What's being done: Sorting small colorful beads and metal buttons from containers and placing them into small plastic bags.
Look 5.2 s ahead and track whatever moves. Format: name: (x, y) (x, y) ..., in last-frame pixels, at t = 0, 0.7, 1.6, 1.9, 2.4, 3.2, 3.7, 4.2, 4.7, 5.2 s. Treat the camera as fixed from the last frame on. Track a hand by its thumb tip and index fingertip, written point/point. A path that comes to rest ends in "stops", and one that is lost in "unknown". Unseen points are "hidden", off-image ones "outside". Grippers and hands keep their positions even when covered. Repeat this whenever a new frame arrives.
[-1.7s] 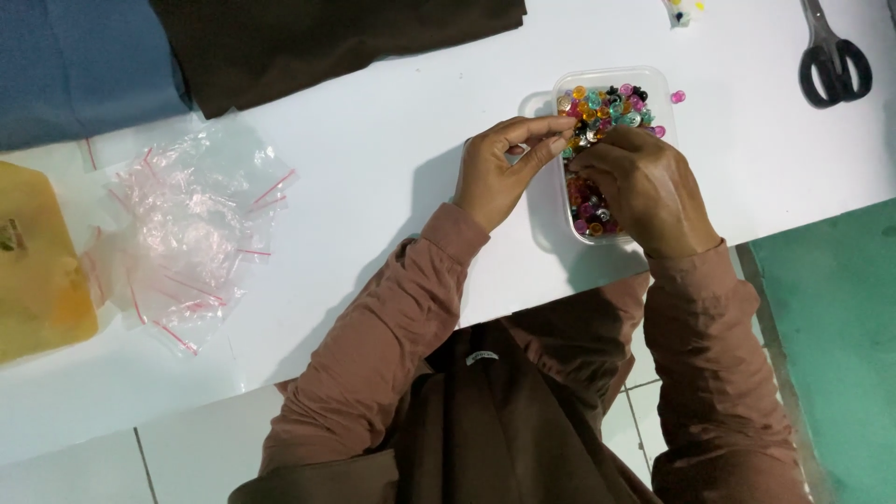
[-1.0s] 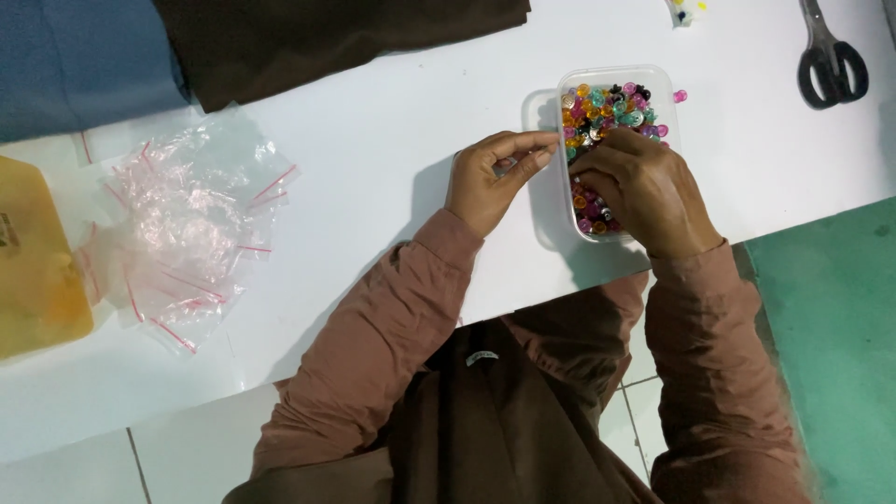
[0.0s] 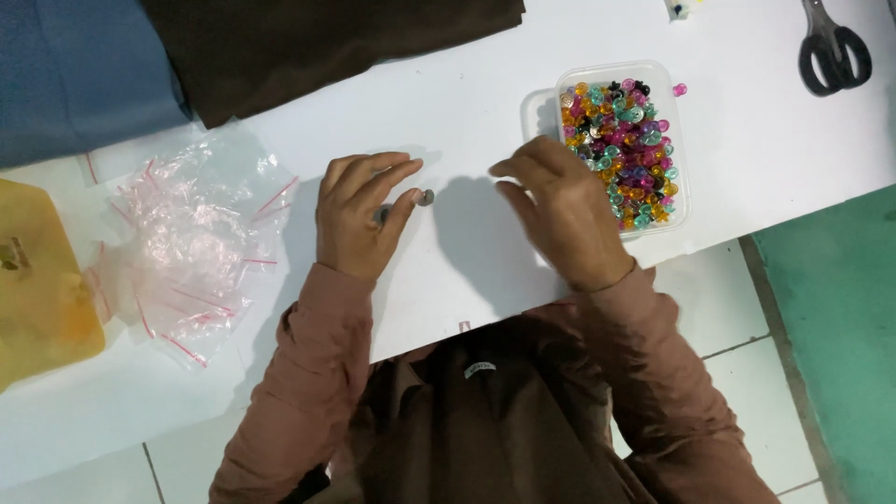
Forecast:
clear tub of colorful beads: (622, 148) (625, 147) (611, 141) (613, 138) (616, 137) (616, 137) (606, 139) (608, 136) stops
left hand: (415, 187)/(420, 164) (569, 127)/(582, 140) (551, 123)/(567, 135) (589, 129)/(600, 116) (632, 115)/(647, 94) (597, 96)/(612, 72) (549, 137)/(566, 157) (556, 133)/(565, 152) (565, 147)/(576, 153) (592, 141)/(595, 142)
right hand: (496, 180)/(495, 169) (600, 170)/(593, 159) (647, 128)/(640, 117) (649, 130)/(639, 118) (649, 130)/(644, 119) (693, 111)/(688, 95) (633, 106)/(641, 91) (624, 106)/(628, 98) (621, 114)/(626, 98) (619, 114)/(612, 105)

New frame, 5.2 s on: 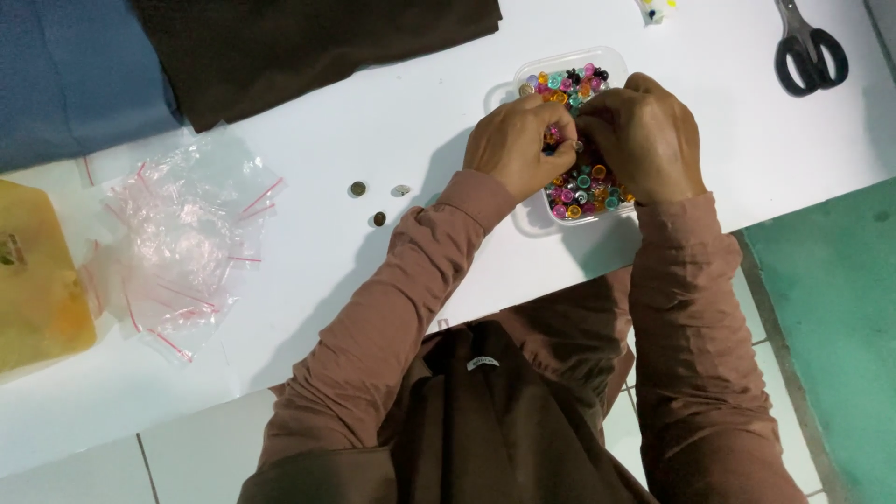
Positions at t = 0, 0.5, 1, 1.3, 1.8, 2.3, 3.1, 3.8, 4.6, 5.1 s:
clear tub of colorful beads: (581, 136) (581, 136) (581, 136) (581, 136) (581, 136) (581, 136) (584, 131) (575, 121) (591, 109) (591, 109)
silver metal button: (578, 146) (580, 136) (413, 154) (375, 183) (372, 172) (371, 174) (393, 177) stops
left hand: (564, 144)/(566, 145) (567, 136)/(568, 139) (396, 161)/(394, 155) (361, 184)/(361, 182) (350, 174)/(354, 171) (359, 172)/(365, 169) (574, 189)/(574, 202) (561, 184)/(567, 193) (490, 195)/(483, 159) (373, 163)/(382, 157)
right hand: (591, 117)/(584, 109) (597, 129)/(593, 117) (525, 147)/(523, 133) (396, 195)/(393, 193) (493, 145)/(483, 147) (491, 141)/(486, 164) (646, 95)/(644, 77) (563, 101)/(547, 88) (506, 123)/(498, 114) (402, 172)/(393, 165)

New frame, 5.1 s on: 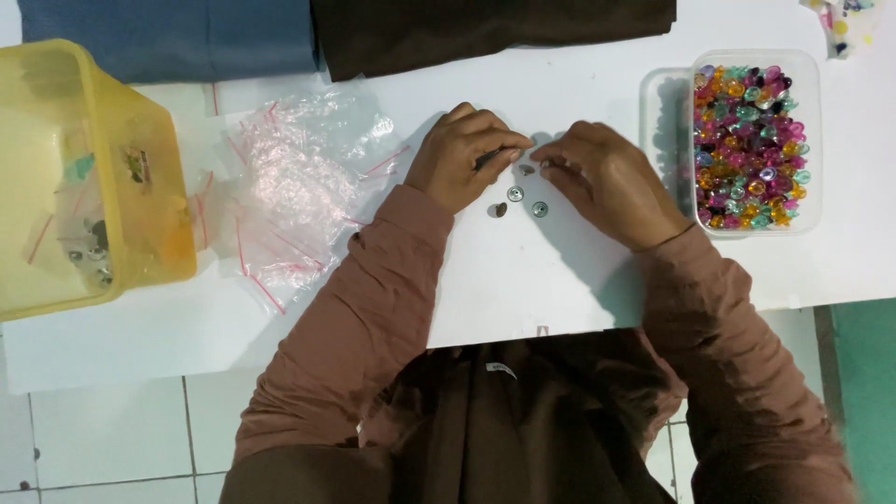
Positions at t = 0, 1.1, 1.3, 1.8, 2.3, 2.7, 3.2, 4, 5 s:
silver metal button: hidden (488, 170) hidden hidden hidden (482, 151) (485, 144) stops
silver metal button: (498, 210) (498, 210) (498, 210) (498, 210) (495, 207) (548, 139) (530, 140) hidden hidden
silver metal button: (524, 169) (523, 150) (520, 150) (520, 150) (520, 150) (520, 150) (520, 150) (520, 150) (536, 140)
left hand: (516, 150)/(528, 146) (502, 189)/(492, 167) (501, 163)/(488, 159) (498, 151)/(487, 153) (495, 151)/(489, 150) (494, 177)/(487, 161) (503, 173)/(494, 151) stops
right hand: (549, 166)/(542, 156) (522, 142)/(528, 134) (537, 126)/(532, 122) (529, 139)/(527, 132) (491, 202)/(488, 198) (547, 116)/(554, 131) (546, 130)/(535, 117) (535, 136)/(518, 133) (527, 169)/(536, 151)

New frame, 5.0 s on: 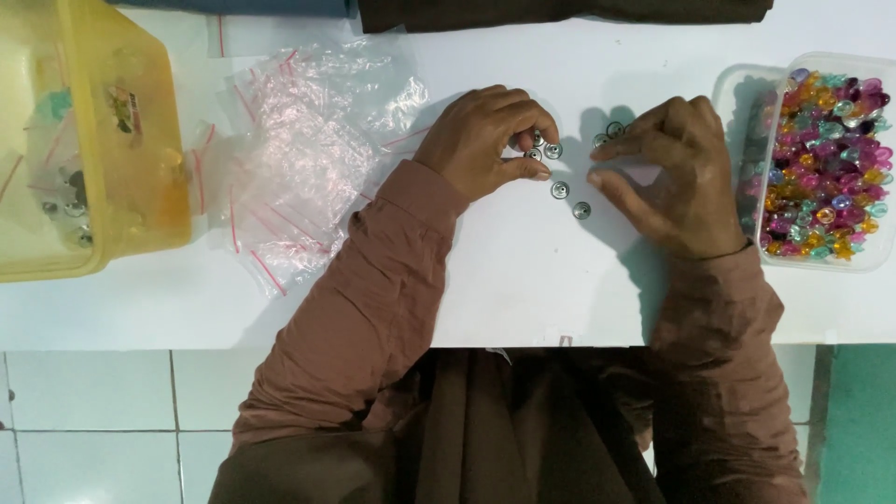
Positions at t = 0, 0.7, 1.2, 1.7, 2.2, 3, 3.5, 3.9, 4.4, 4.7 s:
silver metal button: (538, 139) (538, 139) (538, 139) (560, 129) (574, 123) (574, 123) (574, 123) hidden hidden hidden
silver metal button: (553, 150) (553, 150) (578, 144) hidden hidden hidden hidden hidden hidden hidden
silver metal button: (559, 189) (559, 189) (559, 189) (559, 189) (565, 159) stops
silver metal button: (581, 210) (590, 149) hidden hidden hidden hidden hidden hidden hidden hidden
silver metal button: (533, 154) (533, 154) (533, 154) (533, 154) (537, 146) (543, 135) (546, 142) stops
left hand: (549, 176)/(547, 146) (547, 178)/(551, 140) (545, 184)/(563, 103) (544, 184)/(559, 93) (540, 163)/(562, 112) (551, 158)/(567, 111) (545, 149)/(573, 114) (521, 122)/(574, 85) (560, 174)/(591, 135) (560, 172)/(573, 148)
right hand: (585, 174)/(597, 154) (573, 149)/(585, 132) (571, 139)/(574, 132) (566, 146)/(552, 133) (551, 157)/(561, 149) (599, 148)/(604, 87) (587, 161)/(587, 120) (553, 172)/(550, 121) (594, 148)/(593, 142) (596, 143)/(593, 143)

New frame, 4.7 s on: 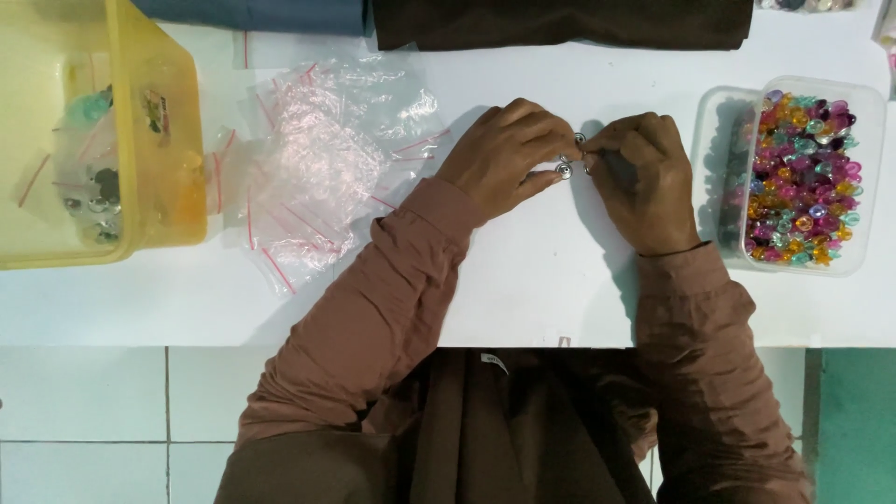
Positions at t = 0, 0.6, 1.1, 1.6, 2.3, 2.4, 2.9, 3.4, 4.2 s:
small clear zip bag: hidden hidden hidden hidden hidden hidden hidden (220, 200) (363, 170)
left hand: (558, 177)/(570, 155) (560, 177)/(565, 155) (559, 178)/(565, 148) (560, 179)/(565, 156) (562, 182)/(571, 143) (562, 182)/(574, 139) (377, 230)/(342, 178) (233, 218)/(166, 172) (341, 191)/(257, 115)
right hand: (592, 149)/(589, 149) (600, 151)/(588, 146) (583, 169)/(597, 149) (581, 168)/(590, 155) (577, 172)/(584, 145) (575, 170)/(587, 143) (495, 178)/(509, 148) (248, 187)/(236, 175) (404, 157)/(402, 141)

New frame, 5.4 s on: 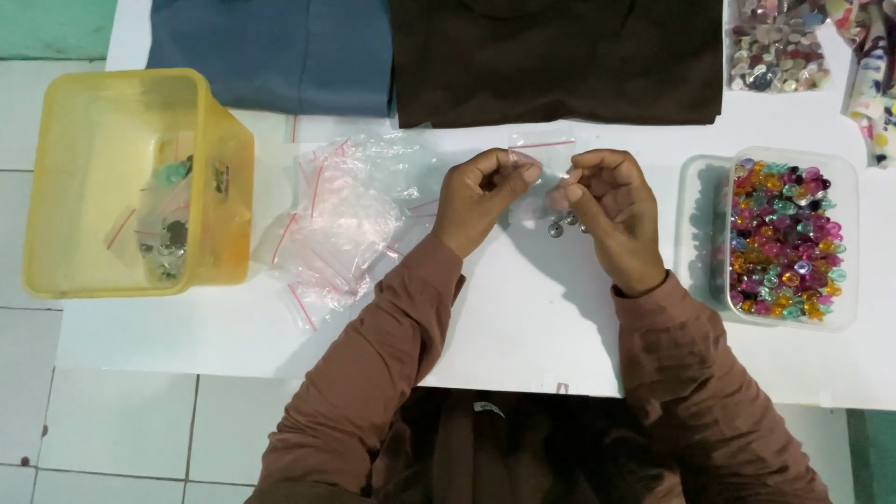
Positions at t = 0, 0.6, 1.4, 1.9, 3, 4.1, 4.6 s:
small clear zip bag: (543, 171) (546, 183) (524, 186) (529, 191) (527, 190) (528, 178) (537, 194)
left hand: (539, 171)/(536, 167) (546, 191)/(543, 183) (540, 196)/(533, 192) (548, 211)/(557, 150) (547, 200)/(553, 156) (551, 195)/(545, 148) (559, 214)/(561, 164)
right hand: (569, 186)/(577, 164) (566, 183)/(563, 162) (563, 187)/(559, 192) (544, 201)/(546, 185) (538, 207)/(534, 180) (554, 221)/(537, 207) (587, 186)/(580, 185)

